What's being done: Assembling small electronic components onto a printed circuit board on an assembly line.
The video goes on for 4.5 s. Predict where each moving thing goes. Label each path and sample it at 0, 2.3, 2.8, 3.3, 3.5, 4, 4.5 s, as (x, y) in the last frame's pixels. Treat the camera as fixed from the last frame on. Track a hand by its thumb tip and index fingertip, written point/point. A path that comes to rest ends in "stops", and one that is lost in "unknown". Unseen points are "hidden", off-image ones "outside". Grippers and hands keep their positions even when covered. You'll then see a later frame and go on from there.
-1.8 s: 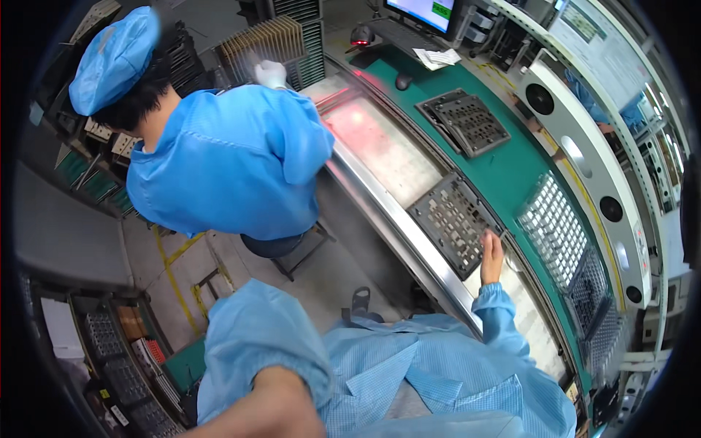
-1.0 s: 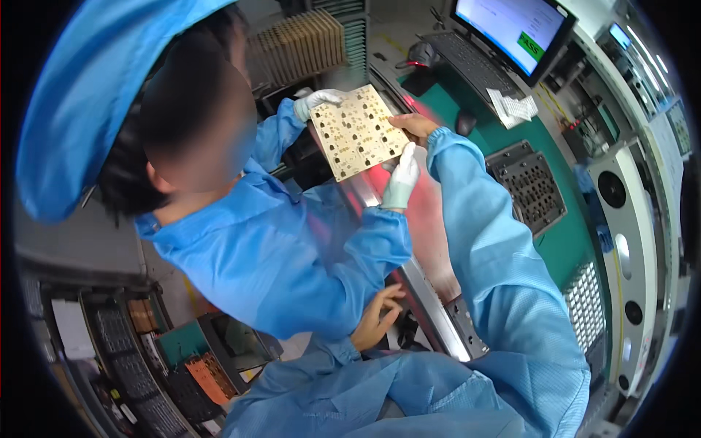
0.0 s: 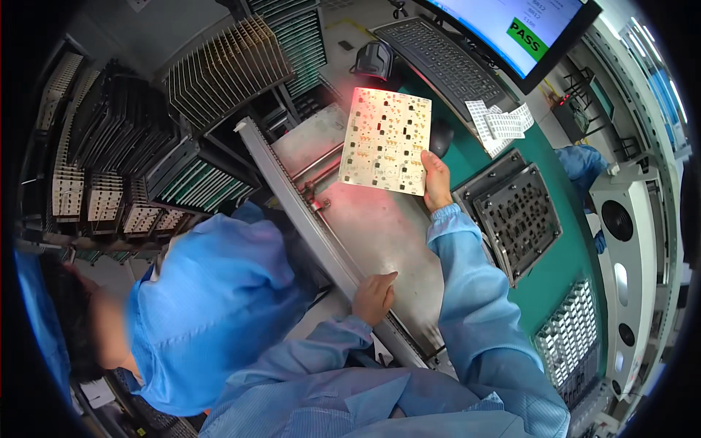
cream circuit board: (387, 141) (412, 260) (491, 357) (473, 330) (480, 334) (486, 367) (478, 348)
left hand: (391, 289)/(394, 274) (392, 281)/(393, 268) (474, 349)/(484, 340) (484, 374)/(498, 364) (478, 378)/(492, 367) (461, 396)/(474, 385) (486, 375)/(500, 358)
right hand: (424, 151)/(413, 147) (476, 283)/(468, 277) (539, 371)/(534, 369) (526, 346)/(520, 344) (525, 350)/(523, 349) (487, 393)/(504, 384) (489, 382)/(508, 375)

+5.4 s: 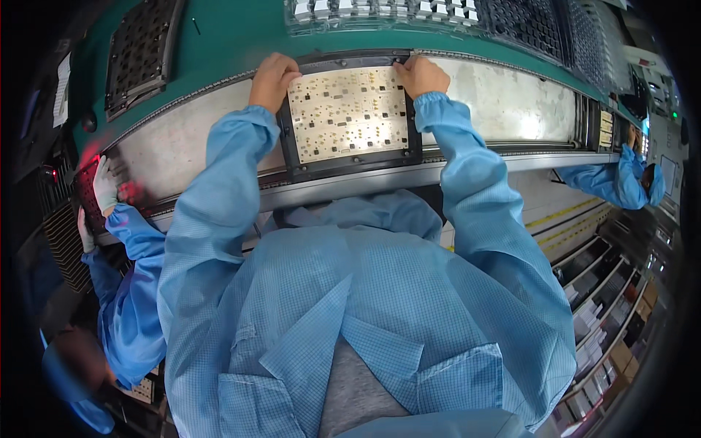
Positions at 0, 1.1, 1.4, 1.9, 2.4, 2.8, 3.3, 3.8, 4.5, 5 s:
round black buzzer: hidden hidden hidden hidden (490, 33) (452, 84) stops
left hand: (295, 74)/(292, 71) (316, 163)/(320, 156) (343, 162)/(348, 155) (348, 157)/(351, 152) (415, 18)/(419, 9) outside outside (420, 11)/(419, 7) (432, 47)/(430, 44) (432, 90)/(431, 79)
right hand: (395, 68)/(409, 74) (427, 145)/(435, 142) (443, 132)/(450, 131) (490, 22)/(496, 17) (487, 40)/(484, 29) (456, 86)/(450, 77) (457, 88)/(452, 79) (451, 89)/(455, 79) (453, 83)/(455, 75) (451, 82)/(454, 70)

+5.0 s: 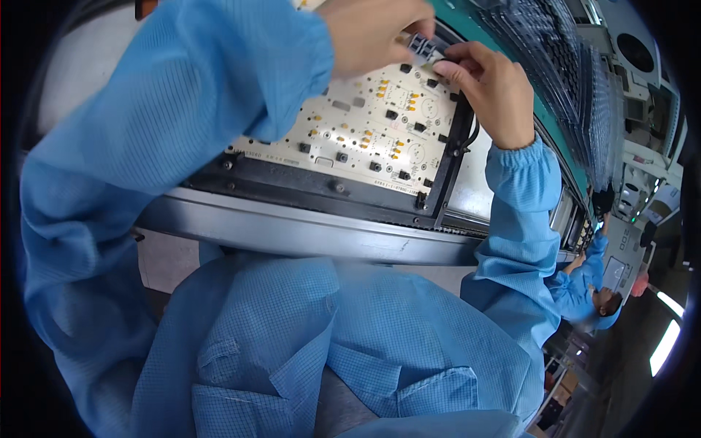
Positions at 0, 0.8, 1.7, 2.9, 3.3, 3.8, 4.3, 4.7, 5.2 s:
two-digit LED display: hidden hidden hidden hidden (437, 54) (424, 96) (424, 83) stops
left hand: (408, 52)/(415, 32) (410, 42)/(420, 27) outside outside (464, 39)/(455, 36) (406, 102)/(428, 77) (411, 86)/(425, 67) (425, 87)/(433, 68) (417, 87)/(423, 66)
right hand: (448, 63)/(460, 49) (550, 14)/(544, 18) outside (444, 111)/(451, 92) (444, 113)/(452, 92) (507, 70)/(510, 63) (512, 42)/(509, 45) (518, 41)/(514, 44) (505, 97)/(505, 92)

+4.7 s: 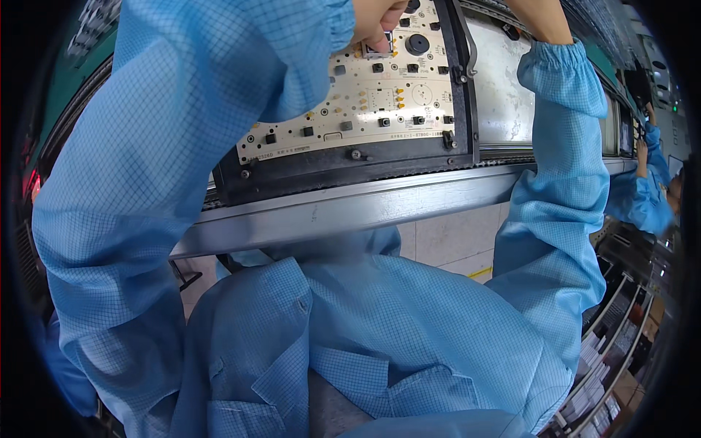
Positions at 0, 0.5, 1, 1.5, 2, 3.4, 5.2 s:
cream circuit board: (345, 71) (345, 71) (332, 73) (327, 73) (307, 66) (327, 46) (396, 81)
black board carrier frame: (345, 77) (345, 77) (332, 80) (330, 79) (306, 72) (351, 36) (381, 71)
left hand: (385, 45)/(382, 22) (377, 48)/(373, 25) outside (158, 22)/(152, 12) (191, 51)/(184, 18) (188, 45)/(176, 6) unknown
right hand: outside (476, 15)/(477, 10) (450, 97)/(465, 85) (443, 98)/(457, 86) (445, 103)/(454, 89) (455, 54)/(448, 41) (498, 115)/(483, 91)

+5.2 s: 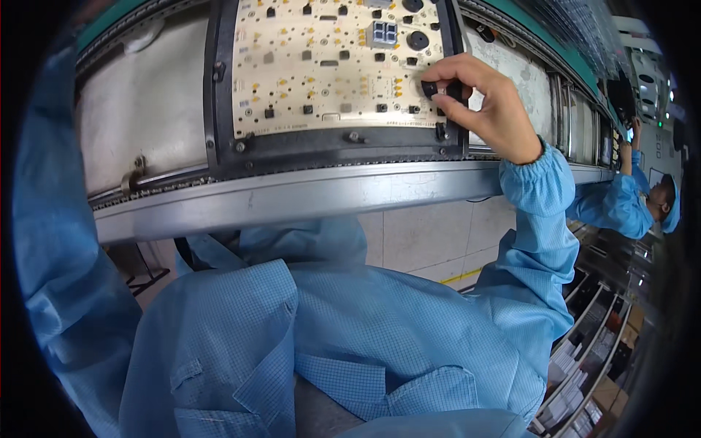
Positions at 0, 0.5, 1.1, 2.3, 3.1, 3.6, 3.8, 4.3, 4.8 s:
cream circuit board: (337, 55) (337, 55) (337, 55) (513, 85) hidden hidden hidden (543, 63) (543, 63)
black board carrier frame: (336, 61) (336, 61) (336, 61) (512, 89) hidden hidden hidden (542, 66) (542, 66)
cream circuit board: (37, 172) (37, 172) (37, 172) (91, 136) (232, 58) stops
black board carrier frame: (39, 174) (39, 174) (39, 174) (93, 137) (237, 62) stops
two-digit LED display: hidden (417, 50) (397, 74) hidden hidden hidden hidden hidden hidden
two-digit LED display: hidden hidden hidden hidden outside outside outside (290, 2) (298, 3)
right hand: (439, 100)/(425, 80) (440, 96)/(426, 75) (411, 94)/(410, 54) (534, 117)/(543, 110) outside outside outside outside outside

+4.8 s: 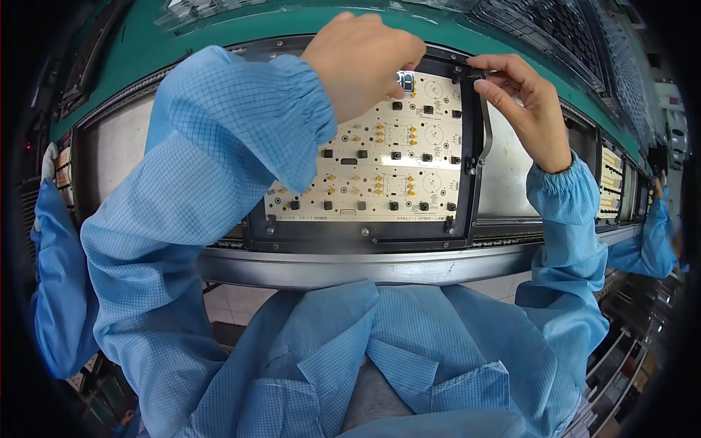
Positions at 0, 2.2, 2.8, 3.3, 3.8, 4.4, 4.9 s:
two-digit LED display: (404, 82) (440, 96) stops
round black buzzer: (476, 73) (448, 121) (421, 103) stops
two-digit LED display: hidden (380, 110) (440, 138) hidden hidden (399, 139) (399, 139)
left hand: (391, 93)/(393, 69) (371, 68)/(394, 58) (428, 137)/(449, 119) (461, 105)/(461, 105) (387, 110)/(378, 111) unknown
right hand: (479, 85)/(473, 62) (465, 99)/(477, 87) (513, 40)/(518, 37) outside outside (450, 133)/(439, 109) (452, 142)/(448, 122)

